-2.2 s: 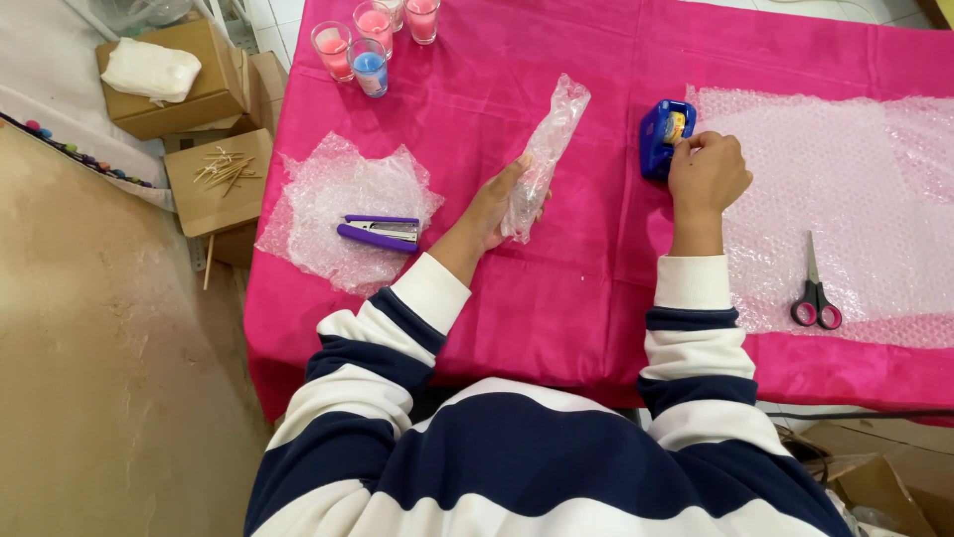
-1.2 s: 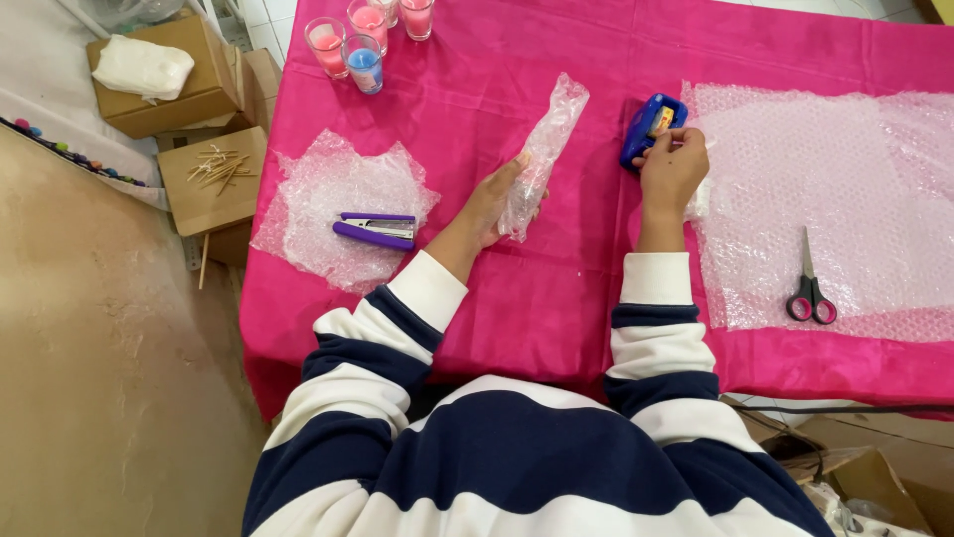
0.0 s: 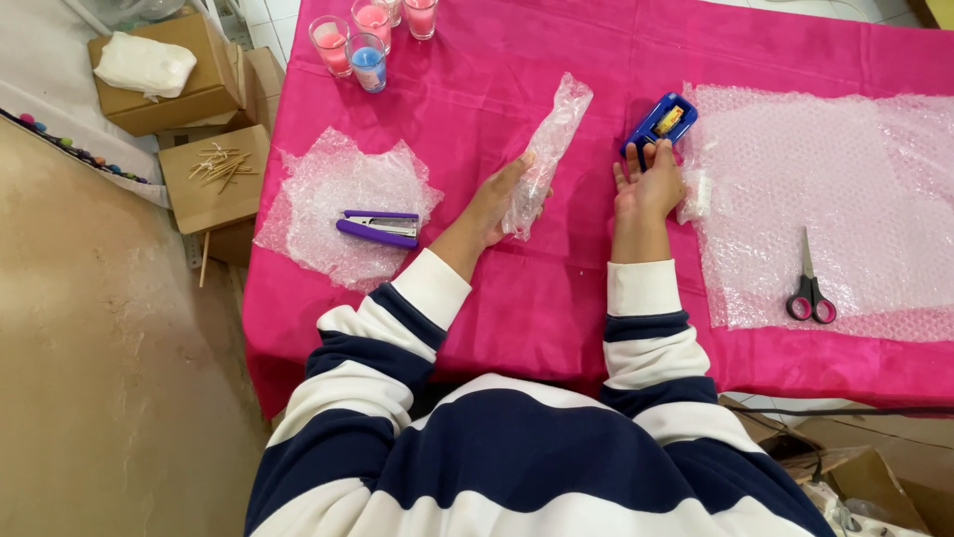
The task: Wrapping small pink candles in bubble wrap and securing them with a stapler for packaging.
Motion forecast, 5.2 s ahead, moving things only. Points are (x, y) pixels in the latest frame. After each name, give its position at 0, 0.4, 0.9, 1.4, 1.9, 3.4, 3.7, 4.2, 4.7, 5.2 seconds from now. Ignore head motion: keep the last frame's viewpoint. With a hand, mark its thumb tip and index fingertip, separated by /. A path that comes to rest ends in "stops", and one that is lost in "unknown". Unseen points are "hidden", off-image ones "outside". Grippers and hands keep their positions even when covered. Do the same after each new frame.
left hand: (532, 157)/(540, 173) (532, 156)/(539, 174) (534, 156)/(540, 174) (532, 156)/(539, 171) (525, 159)/(528, 163) (545, 164)/(538, 158) stops
right hand: (665, 140)/(661, 144) (650, 147)/(646, 153) (640, 152)/(642, 158) (631, 139)/(627, 141) (598, 131)/(602, 121) (554, 165)/(575, 144) stops

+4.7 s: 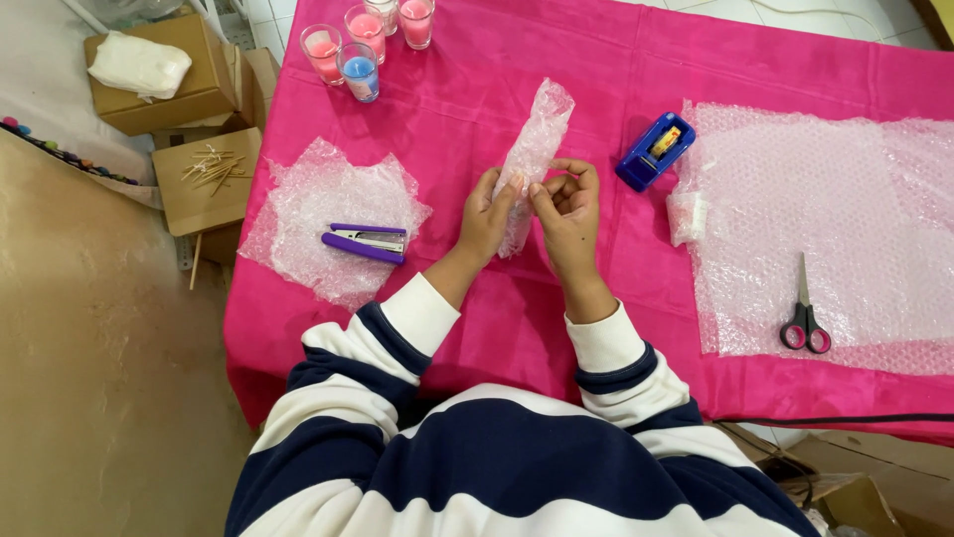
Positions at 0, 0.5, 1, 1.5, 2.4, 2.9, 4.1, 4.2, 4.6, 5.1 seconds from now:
bubble-wrapped candle: (531, 163) (532, 164) (522, 162) (525, 164) (528, 166) (539, 171) (552, 168) (556, 166) (564, 168) (533, 188)
left hand: (517, 178)/(521, 175) (518, 178)/(522, 175) (523, 180)/(520, 172) (512, 180)/(519, 169) (515, 179)/(527, 172) (528, 182)/(535, 174) (518, 178)/(525, 172) (485, 152)/(527, 165) (425, 147)/(528, 161) (496, 165)/(539, 179)
right hand: (534, 186)/(557, 162) (533, 187)/(563, 158) (522, 187)/(548, 160) (528, 185)/(531, 177) (533, 188)/(542, 179) (544, 190)/(532, 166) (550, 180)/(544, 169) (552, 173)/(544, 161) (553, 177)/(574, 156) (531, 188)/(540, 172)

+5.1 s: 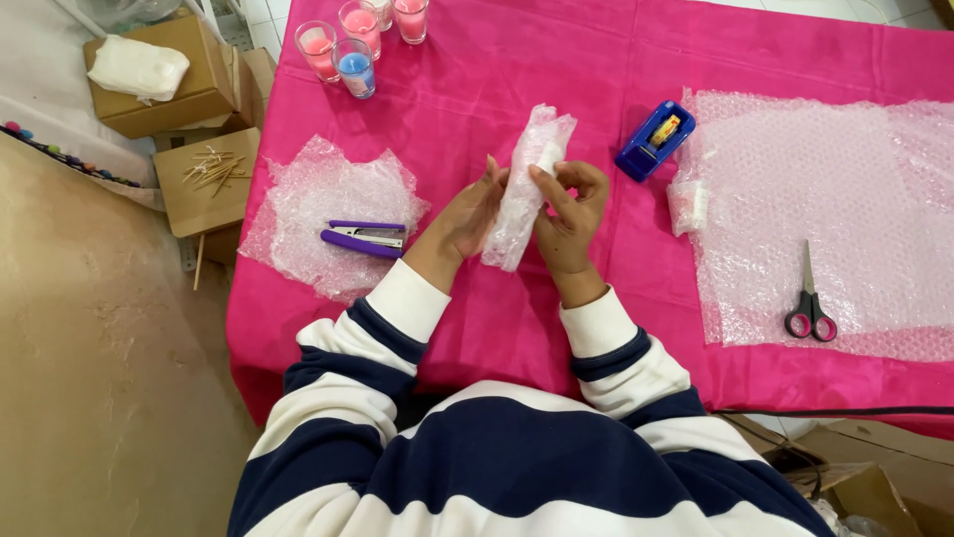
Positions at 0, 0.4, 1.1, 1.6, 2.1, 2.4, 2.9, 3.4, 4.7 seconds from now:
bubble-wrapped candle: (531, 182) (520, 168) (532, 158) (526, 165) (520, 167) (514, 172) (511, 179) (512, 186) (520, 192)
left hand: (493, 160)/(537, 173) (504, 170)/(507, 150) (528, 178)/(505, 151) (520, 180)/(522, 152) (518, 182)/(521, 156) (509, 170)/(511, 157) (510, 174)/(494, 137) (514, 177)/(510, 154) (531, 193)/(519, 157)
right hand: (528, 182)/(536, 165) (553, 172)/(555, 138) (544, 171)/(575, 154) (537, 171)/(557, 168) (531, 171)/(539, 164) (521, 177)/(523, 166) (526, 176)/(517, 173) (517, 180)/(517, 180) (549, 166)/(549, 150)

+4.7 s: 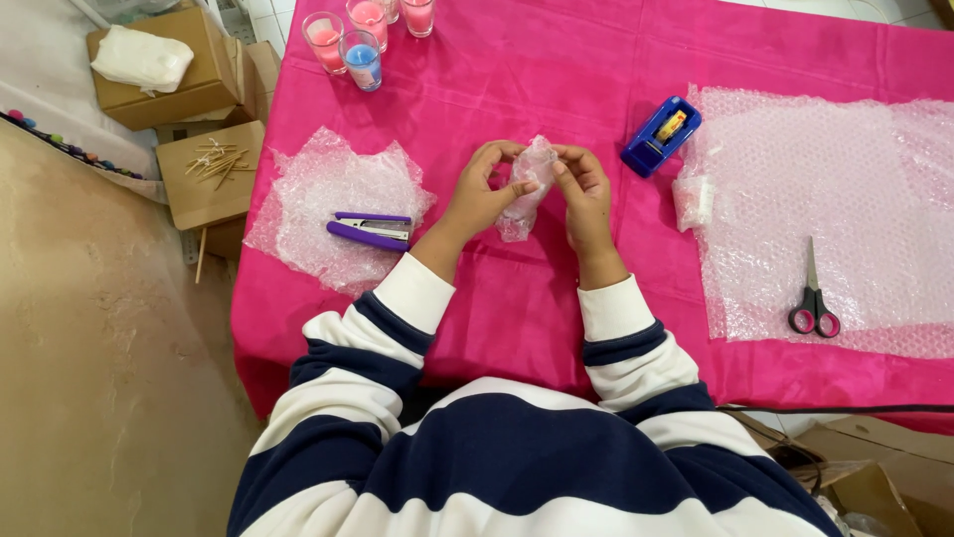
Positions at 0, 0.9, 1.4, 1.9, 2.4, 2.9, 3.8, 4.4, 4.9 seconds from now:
left hand: (537, 187)/(525, 152) (537, 181)/(534, 156) (539, 184)/(528, 165) (527, 205)/(516, 180) (525, 200)/(514, 184) stops
right hand: (556, 160)/(556, 144) (538, 168)/(550, 157) (558, 180)/(550, 158) (552, 186)/(536, 187) (530, 192)/(527, 188) (523, 191)/(525, 184) (518, 189)/(533, 183) stops

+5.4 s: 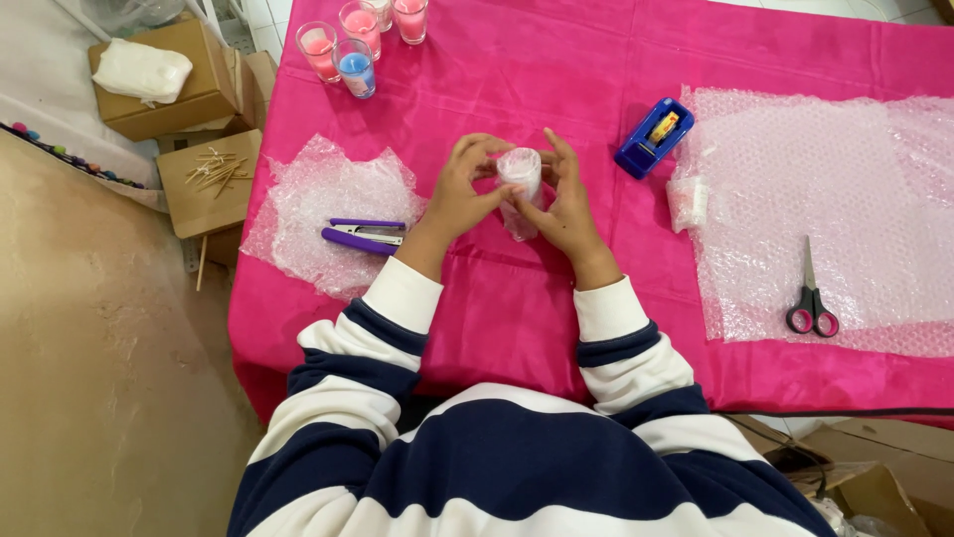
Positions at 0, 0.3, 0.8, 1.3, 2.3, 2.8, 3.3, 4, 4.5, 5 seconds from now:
bubble-wrapped candle: (520, 186) (519, 185) (512, 168) (518, 147) (529, 163) (514, 172) (527, 171) (529, 180) stops
left hand: (522, 186)/(511, 147) (521, 188)/(510, 144) (487, 147)/(475, 120) (464, 135)/(463, 114) (527, 184)/(518, 143) (518, 169)/(511, 157) (519, 170)/(510, 149) (523, 177)/(518, 164) (534, 184)/(529, 166) (531, 179)/(523, 171)
right hand: (511, 192)/(549, 132) (510, 193)/(529, 146) (519, 193)/(530, 160) (597, 148)/(590, 141) (517, 191)/(533, 175) (514, 188)/(524, 177) (527, 182)/(533, 170) (539, 174)/(539, 163) (535, 173)/(547, 173) (544, 172)/(547, 163)

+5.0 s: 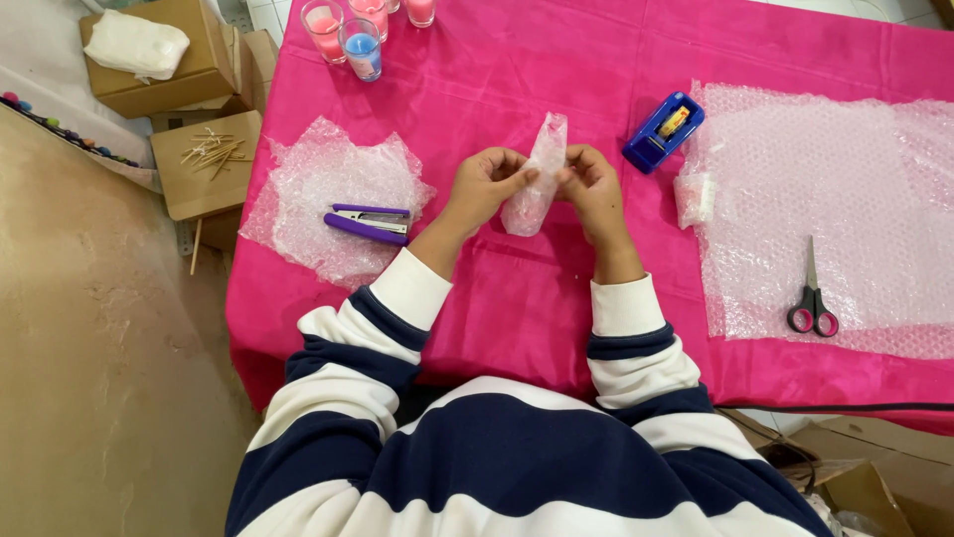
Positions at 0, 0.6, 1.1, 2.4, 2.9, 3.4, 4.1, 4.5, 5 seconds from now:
bubble-wrapped candle: (535, 178) (535, 178) (531, 185) (528, 188) (527, 184) (525, 184) (529, 162) (538, 161) (512, 144)
left hand: (540, 173)/(532, 165) (536, 178)/(529, 161) (533, 183)/(529, 162) (533, 187)/(540, 158) (526, 184)/(531, 173) (532, 176)/(532, 165) (528, 171)/(511, 118) (538, 174)/(537, 150) (502, 153)/(515, 138)
right hand: (554, 166)/(556, 157) (532, 177)/(545, 167) (533, 182)/(543, 172) (549, 171)/(545, 161) (556, 159)/(537, 162) (529, 180)/(537, 160) (544, 165)/(538, 154) (558, 156)/(557, 150) (674, 122)/(679, 128)

